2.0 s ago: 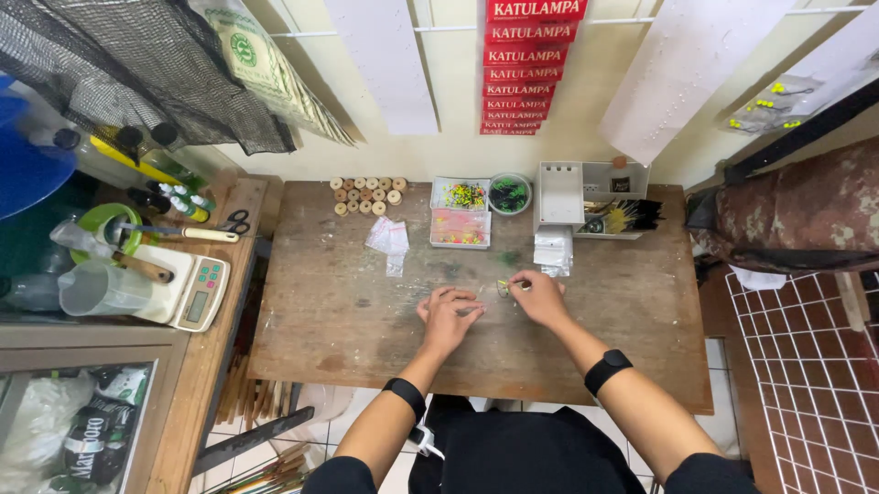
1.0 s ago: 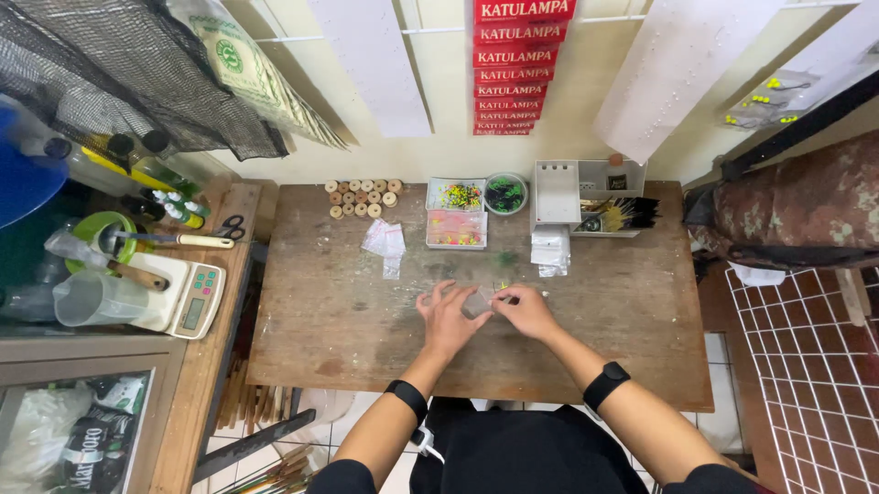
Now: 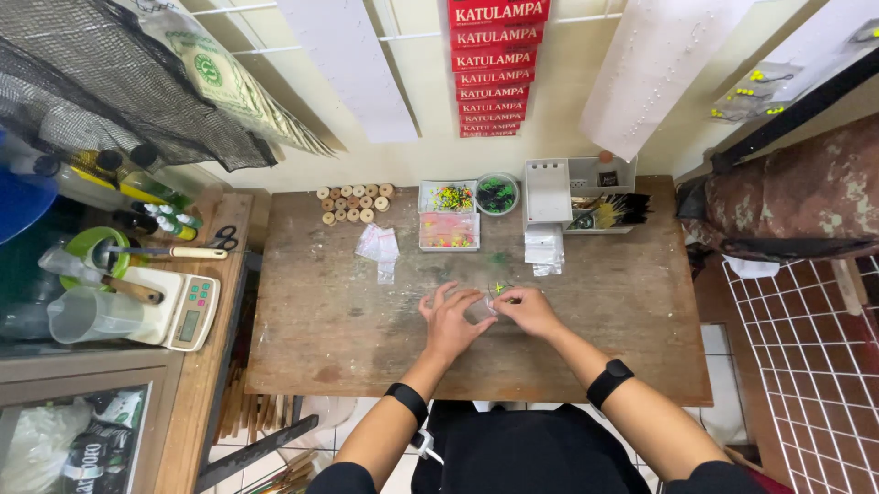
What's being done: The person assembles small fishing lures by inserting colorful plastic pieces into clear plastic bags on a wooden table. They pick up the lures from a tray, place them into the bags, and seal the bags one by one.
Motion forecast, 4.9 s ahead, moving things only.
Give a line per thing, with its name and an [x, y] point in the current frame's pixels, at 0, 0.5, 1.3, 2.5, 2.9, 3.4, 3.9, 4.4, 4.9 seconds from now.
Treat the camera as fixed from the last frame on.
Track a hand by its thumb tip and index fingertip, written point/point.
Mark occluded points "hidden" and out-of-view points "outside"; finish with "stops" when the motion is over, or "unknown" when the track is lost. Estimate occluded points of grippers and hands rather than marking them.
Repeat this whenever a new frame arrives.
small yellow fishing lure: hidden hidden [497, 288] [490, 303] [485, 303] [485, 302] [477, 301] [479, 304] hidden
right hand: [493, 305]/[495, 305] [499, 304]/[501, 302] [502, 291]/[502, 287] [498, 305]/[497, 301] [496, 304]/[488, 285] [504, 308]/[505, 294] [499, 300]/[498, 294] [497, 295]/[496, 291] [494, 305]/[492, 297]

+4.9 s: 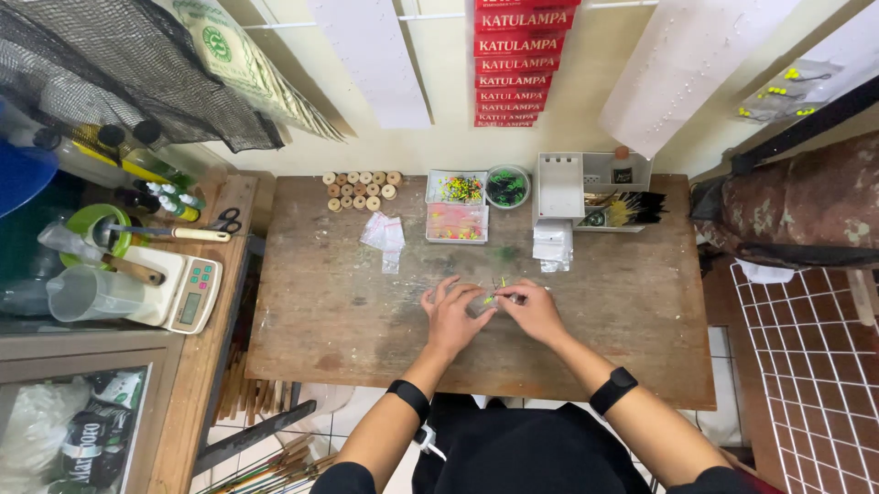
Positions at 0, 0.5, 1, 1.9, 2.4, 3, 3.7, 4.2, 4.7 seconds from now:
small clear plastic bag: [482, 303] [478, 304] [476, 307] [475, 307] [472, 307] [471, 303] [471, 308] [476, 312] [456, 303]
small yellow fishing lure: hidden [502, 284] [502, 284] [490, 291] [480, 300] [471, 305] hidden hidden hidden
left hand: [492, 313]/[482, 295] [489, 316]/[479, 296] [486, 317]/[476, 297] [486, 319]/[476, 299] [483, 315]/[472, 296] [482, 313]/[470, 294] [482, 316]/[477, 299] [487, 321]/[480, 303] [468, 312]/[460, 292]
right hand: [501, 301]/[499, 292] [508, 294]/[504, 283] [495, 305]/[495, 294] [500, 287]/[495, 284] [487, 301]/[487, 296] [497, 289]/[494, 283] [484, 306]/[486, 304] [485, 307]/[491, 295] [508, 288]/[512, 286]

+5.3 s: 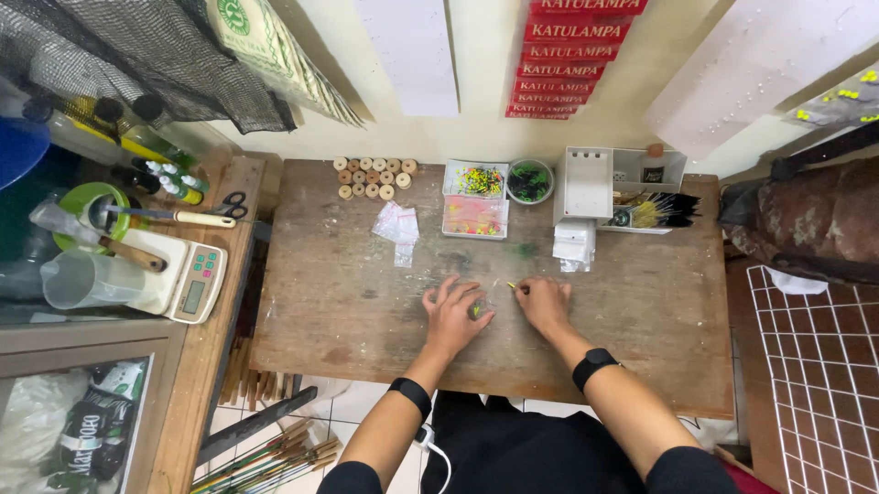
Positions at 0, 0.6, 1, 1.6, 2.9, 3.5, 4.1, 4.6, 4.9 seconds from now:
small yellow fishing lure: [512, 287] [512, 295] [513, 283] [527, 292] [514, 293] [500, 308] [498, 308] [487, 311] hidden
right hand: [518, 291]/[519, 289] [518, 300]/[520, 297] [515, 288]/[518, 288] [530, 295]/[534, 293] [518, 297]/[521, 295] [510, 308]/[510, 308] [506, 307]/[502, 305] [509, 300]/[503, 289] [509, 293]/[507, 284]

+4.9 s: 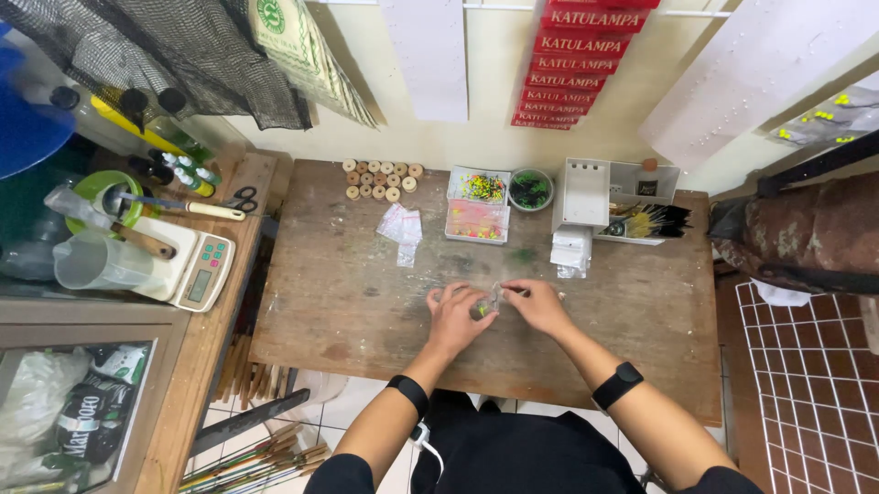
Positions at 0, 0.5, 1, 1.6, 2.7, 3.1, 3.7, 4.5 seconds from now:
small clear plastic bag: [486, 305] [484, 311] [489, 314] [493, 316] [493, 308] [494, 309] [484, 308] [495, 245]
left hand: [494, 315]/[485, 298] [495, 319]/[489, 300] [500, 322]/[494, 303] [505, 326]/[500, 308] [504, 319]/[496, 296] [491, 306]/[489, 300] [481, 306]/[477, 301] [445, 274]/[446, 253]
right hand: [506, 293]/[504, 284] [503, 310]/[504, 305] [505, 309]/[504, 301] [507, 311]/[509, 310] [506, 305]/[505, 303] [501, 311]/[503, 305] [490, 310]/[496, 304] [484, 244]/[486, 238]

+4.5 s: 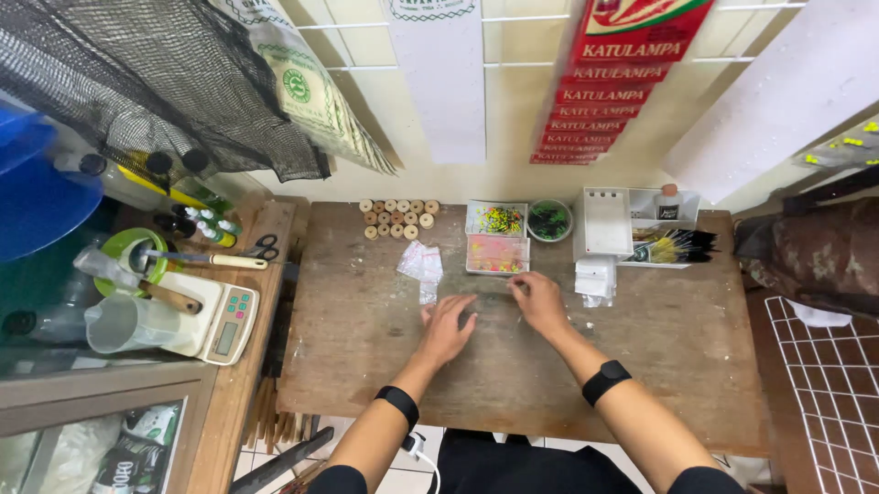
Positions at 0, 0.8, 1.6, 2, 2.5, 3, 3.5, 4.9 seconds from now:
small clear plastic bag: [427, 292] hidden [418, 291] [444, 304] [466, 313] [472, 312] [471, 315] [480, 310]
left hand: [474, 319]/[473, 297] [433, 305]/[432, 284] [400, 305]/[389, 283] [430, 300]/[430, 295] [458, 308]/[455, 303] [460, 311]/[461, 308] [462, 314]/[462, 309] [481, 254]/[481, 226]
right hand: [511, 286]/[513, 280] [463, 278]/[467, 253] [413, 290]/[414, 279] [439, 300]/[442, 292] [469, 309]/[469, 303] [472, 313]/[475, 307] [473, 317]/[474, 305] [499, 219]/[509, 207]

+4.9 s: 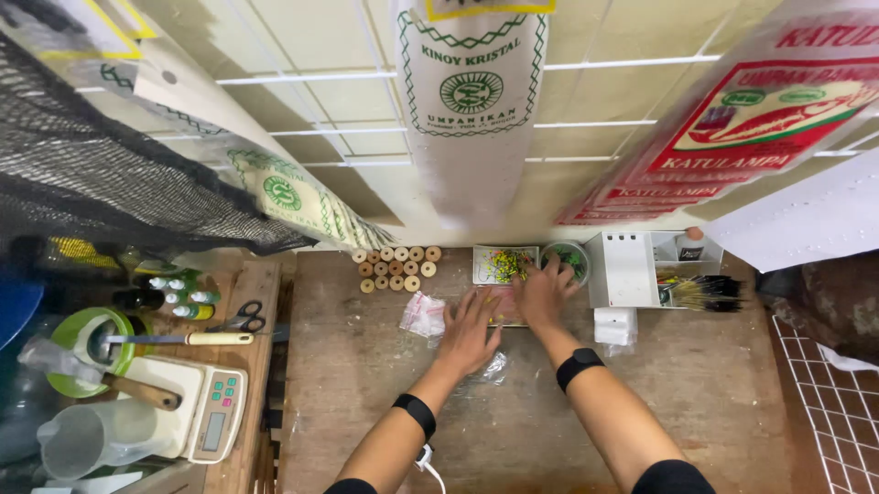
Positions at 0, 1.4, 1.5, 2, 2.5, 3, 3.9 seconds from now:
small clear plastic bag: [494, 366] [494, 366] [494, 366] [494, 366] [494, 366] [505, 374] [533, 397]
bunch of yellow fishing lures: hidden [531, 357] [537, 375] [551, 403] [550, 404] [557, 408] hidden
left hand: [499, 329]/[497, 296] [503, 399]/[505, 362] [505, 414]/[513, 379] [517, 450]/[528, 416] [529, 435]/[519, 399] [516, 396]/[503, 377] [556, 429]/[556, 416]
right hand: [514, 281]/[524, 267] [541, 366]/[544, 359] [545, 385]/[546, 380] [574, 418]/[572, 399] [569, 422]/[567, 418] [575, 423]/[575, 416] [549, 403]/[546, 396]

